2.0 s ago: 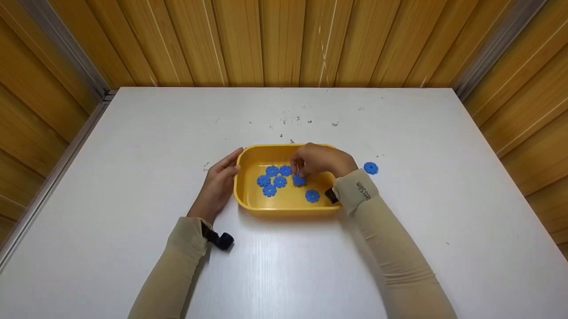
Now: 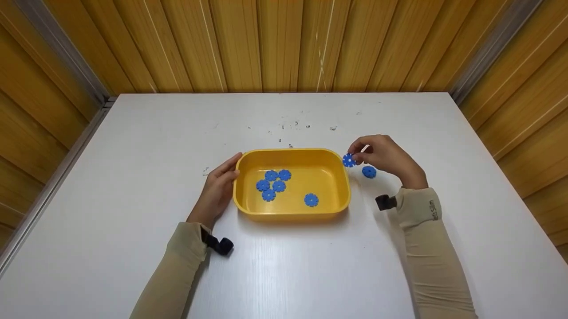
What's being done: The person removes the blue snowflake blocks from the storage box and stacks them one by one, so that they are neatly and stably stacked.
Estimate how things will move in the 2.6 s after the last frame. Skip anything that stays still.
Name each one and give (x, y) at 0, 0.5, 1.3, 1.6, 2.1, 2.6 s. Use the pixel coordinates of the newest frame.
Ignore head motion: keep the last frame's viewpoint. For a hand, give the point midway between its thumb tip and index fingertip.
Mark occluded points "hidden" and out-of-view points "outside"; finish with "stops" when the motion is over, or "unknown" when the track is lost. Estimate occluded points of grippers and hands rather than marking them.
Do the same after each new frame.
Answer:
blue snowflake block: (349, 160) (360, 166) (369, 169) stops
right hand: (356, 160) (369, 165) (377, 169) (378, 169) (377, 167) (364, 158)

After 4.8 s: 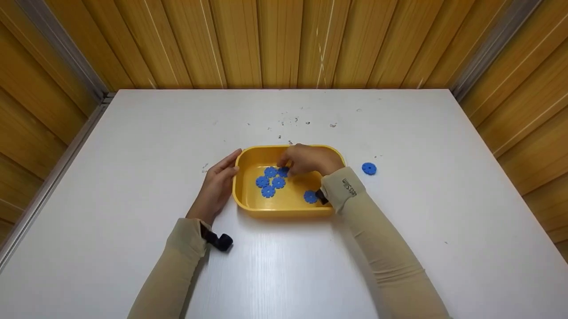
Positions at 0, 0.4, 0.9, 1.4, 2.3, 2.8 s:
blue snowflake block: (283, 172) (285, 175) (289, 181) (293, 186) (293, 186) (297, 180)
right hand: (287, 176) (290, 179) (293, 185) (295, 189) (296, 185) (300, 180)

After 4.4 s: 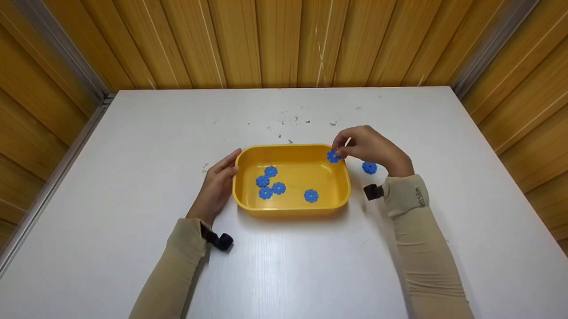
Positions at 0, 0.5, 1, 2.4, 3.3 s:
blue snowflake block: (334, 156) (348, 154) (358, 160) (369, 164) (369, 166)
right hand: (340, 156) (355, 154) (365, 159) (379, 163) (378, 161)

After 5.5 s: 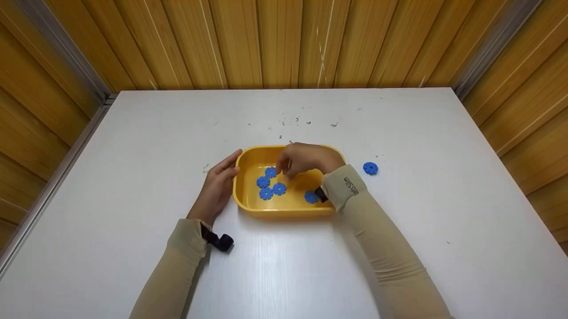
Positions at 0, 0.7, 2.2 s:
blue snowflake block: (280, 189) (280, 189) (291, 181)
right hand: (287, 181) (283, 192) (296, 180)

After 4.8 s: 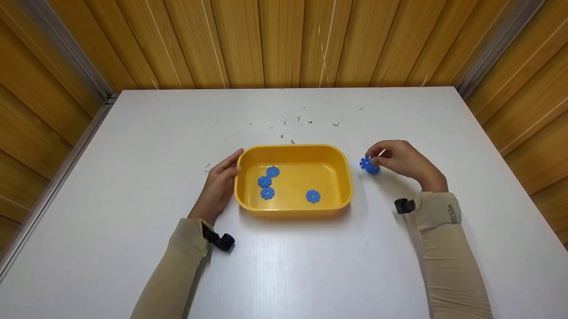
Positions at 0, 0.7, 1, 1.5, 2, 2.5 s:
right hand: (374, 162) (384, 163) (383, 164) (381, 165) (377, 158) (364, 153)

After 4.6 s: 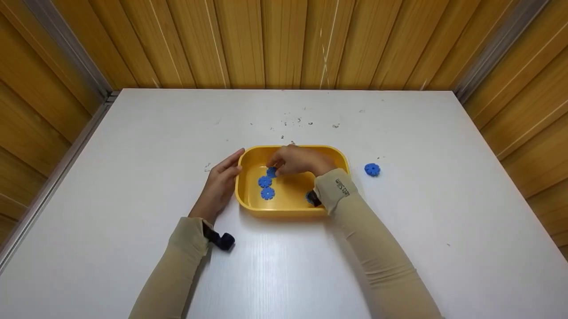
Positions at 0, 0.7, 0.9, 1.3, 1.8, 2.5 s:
blue snowflake block: (272, 172) (275, 179) (277, 181) (280, 184) (282, 184) (289, 178)
right hand: (276, 175) (281, 183) (284, 185) (285, 185) (286, 184) (294, 179)

